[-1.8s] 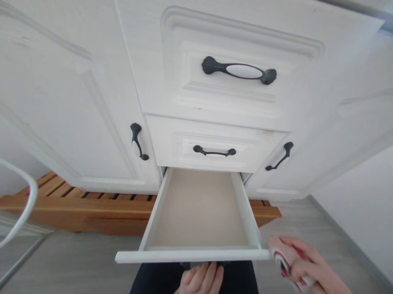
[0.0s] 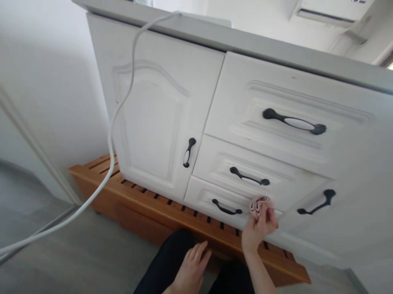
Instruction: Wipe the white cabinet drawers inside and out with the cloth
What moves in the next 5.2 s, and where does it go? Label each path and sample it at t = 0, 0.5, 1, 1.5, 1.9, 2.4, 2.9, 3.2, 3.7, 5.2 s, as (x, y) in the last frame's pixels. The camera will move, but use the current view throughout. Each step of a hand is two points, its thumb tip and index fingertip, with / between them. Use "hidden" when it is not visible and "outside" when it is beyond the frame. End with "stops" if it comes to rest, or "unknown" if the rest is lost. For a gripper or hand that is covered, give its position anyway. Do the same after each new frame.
pink cloth with red pattern: (262, 210) (196, 184) (213, 201) (261, 225) (211, 191) (193, 202) (229, 223) (253, 233) (261, 270) outside
left hand: (201, 270)/(213, 250) (206, 292)/(206, 282) (203, 285)/(204, 284) (202, 287)/(204, 286) (203, 288)/(204, 291) (203, 287)/(204, 290) (202, 288)/(202, 290) (200, 289)/(201, 291) (200, 285)/(209, 279) outside/(222, 279)
right hand: (255, 212)/(263, 203) (190, 188)/(184, 179) (209, 204)/(202, 197) (265, 231)/(250, 216) (213, 196)/(207, 184) (188, 207)/(181, 201) (229, 227)/(217, 220) (254, 239)/(240, 232) (263, 270)/(261, 252) outside/(239, 293)

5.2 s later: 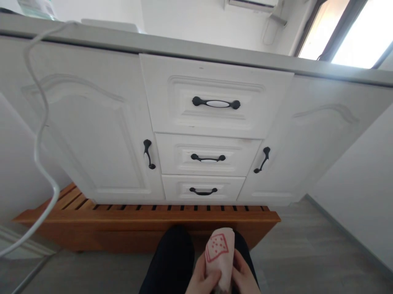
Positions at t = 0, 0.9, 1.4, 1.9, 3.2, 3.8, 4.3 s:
pink cloth with red pattern: (220, 256) (217, 262) (215, 267) (215, 267) (219, 279) (214, 282) (220, 262)
left hand: (216, 270)/(211, 249) (200, 249)/(211, 250) (198, 249)/(215, 250) (212, 267)/(215, 259) (202, 267)/(212, 261) (207, 270)/(203, 266) (217, 280)/(215, 249)
right hand: (223, 263)/(221, 251) (227, 254)/(226, 251) (236, 252)/(215, 258) (217, 264)/(218, 271) (233, 257)/(231, 260) (223, 268)/(223, 270) (221, 257)/(219, 247)

